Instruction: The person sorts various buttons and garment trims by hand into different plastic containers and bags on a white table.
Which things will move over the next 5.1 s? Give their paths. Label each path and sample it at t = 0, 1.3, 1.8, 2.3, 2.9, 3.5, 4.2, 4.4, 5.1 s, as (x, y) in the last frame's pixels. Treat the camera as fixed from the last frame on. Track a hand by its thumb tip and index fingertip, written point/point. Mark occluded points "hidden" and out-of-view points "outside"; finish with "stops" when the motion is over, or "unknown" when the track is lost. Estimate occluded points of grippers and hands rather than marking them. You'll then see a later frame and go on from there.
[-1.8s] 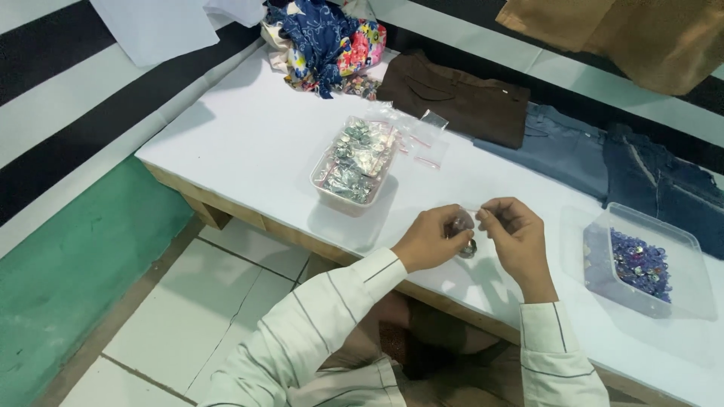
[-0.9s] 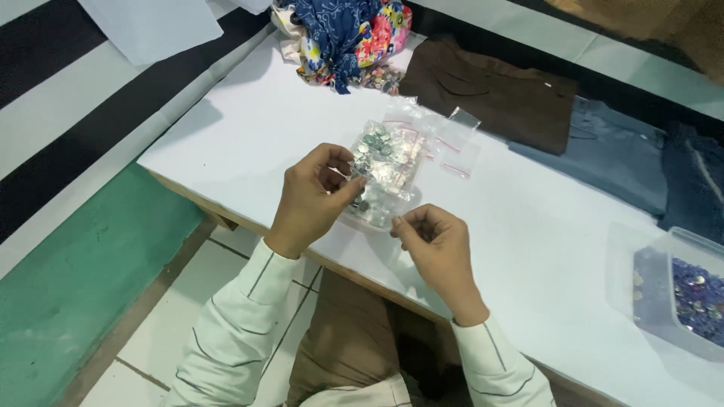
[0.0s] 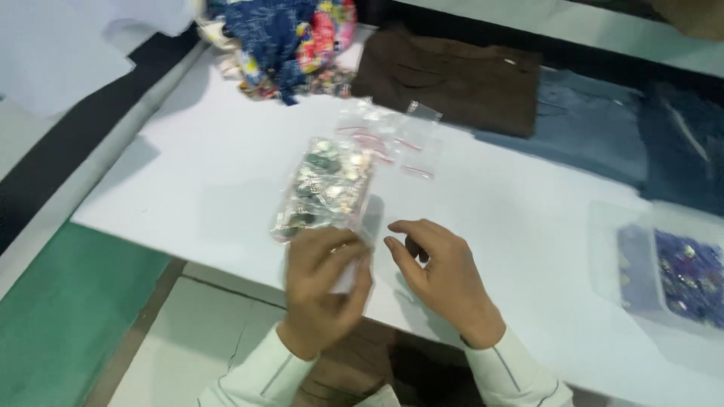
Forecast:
dark round button: hidden hidden hidden hidden (695, 231) (695, 231) (692, 223) (691, 223) (679, 220)
left hand: (366, 257)/(367, 249) (664, 245)/(695, 250) (670, 230)/(697, 234) (670, 237)/(697, 240) (697, 234)/(706, 221) (697, 231)/(704, 228) (695, 225)/(709, 221) (692, 224)/(706, 221) (680, 221)/(694, 216)
right hand: (389, 243)/(389, 231) (687, 297)/(673, 300) (697, 261)/(681, 255) (687, 269)/(685, 273) (717, 228)/(702, 227) (701, 247)/(690, 238) (700, 242)/(683, 232) (697, 257)/(675, 250) (703, 239)/(692, 229)

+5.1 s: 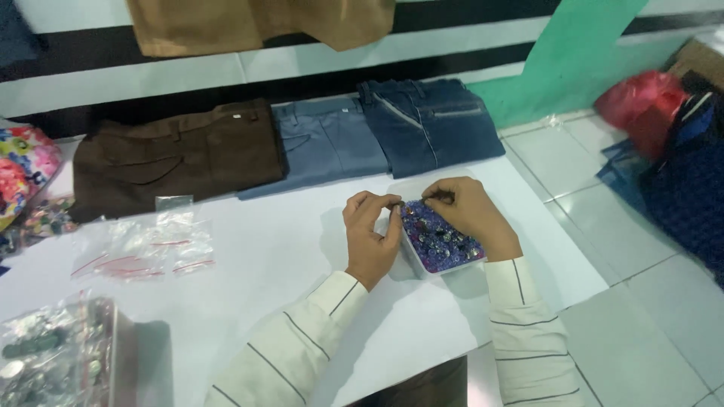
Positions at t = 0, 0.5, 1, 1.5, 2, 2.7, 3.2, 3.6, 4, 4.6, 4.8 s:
dark round button: (399, 203) (336, 217) (284, 241) (283, 248) (287, 249) (288, 245) stops
dark round button: (424, 200) (363, 201) (295, 240) (290, 249) (294, 251) (296, 244) stops
left hand: (396, 206)/(401, 198) (328, 227)/(330, 217) (275, 253)/(280, 246) (273, 259)/(279, 243) (278, 258)/(281, 252) (279, 248)/(280, 242) (354, 246)/(366, 232) (441, 257)/(445, 257) (425, 232)/(432, 226) (417, 237)/(423, 230) (422, 230)/(425, 229)
right hand: (428, 202)/(422, 197) (362, 209)/(358, 199) (292, 244)/(287, 239) (292, 251)/(289, 248) (296, 253)/(293, 249) (300, 241)/(298, 242) (386, 274)/(371, 264) (479, 257)/(485, 269) (481, 216)/(453, 210) (474, 229)/(445, 219) (499, 199)/(483, 186)

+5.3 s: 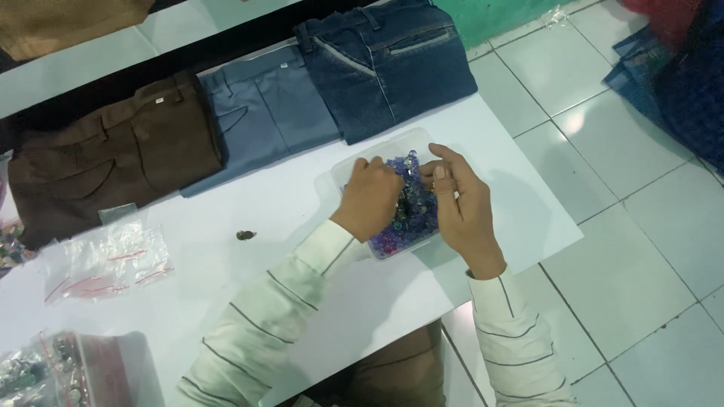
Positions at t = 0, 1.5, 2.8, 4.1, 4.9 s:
dark round button: hidden (375, 184) (371, 180) (317, 203) (232, 260)
dark round button: hidden hidden (388, 183) (330, 198) (244, 258)
left hand: (390, 194)/(393, 194) (373, 186)/(375, 183) (369, 185)/(374, 183) (311, 202)/(316, 199) (225, 268)/(229, 260)
right hand: (444, 165)/(429, 146) (401, 200)/(390, 194) (392, 182)/(388, 180) (335, 198)/(331, 188) (248, 255)/(244, 251)

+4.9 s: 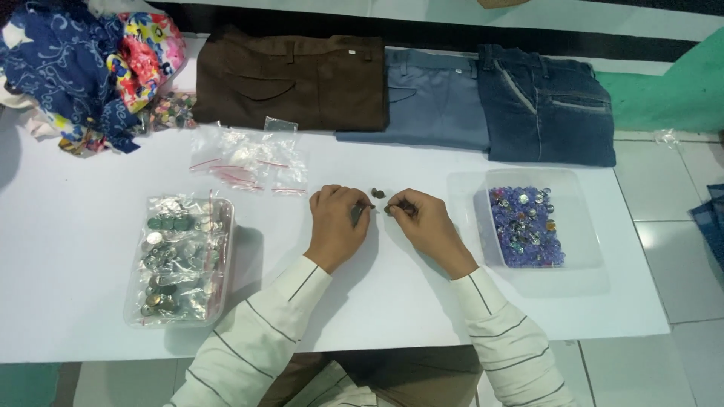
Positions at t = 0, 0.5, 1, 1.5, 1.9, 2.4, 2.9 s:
left hand: (364, 210)/(369, 206) (367, 203)/(368, 200) (367, 201)/(368, 189) (373, 194)/(373, 190) (374, 194)/(373, 193) (367, 201)/(373, 193) (373, 207)/(373, 195)

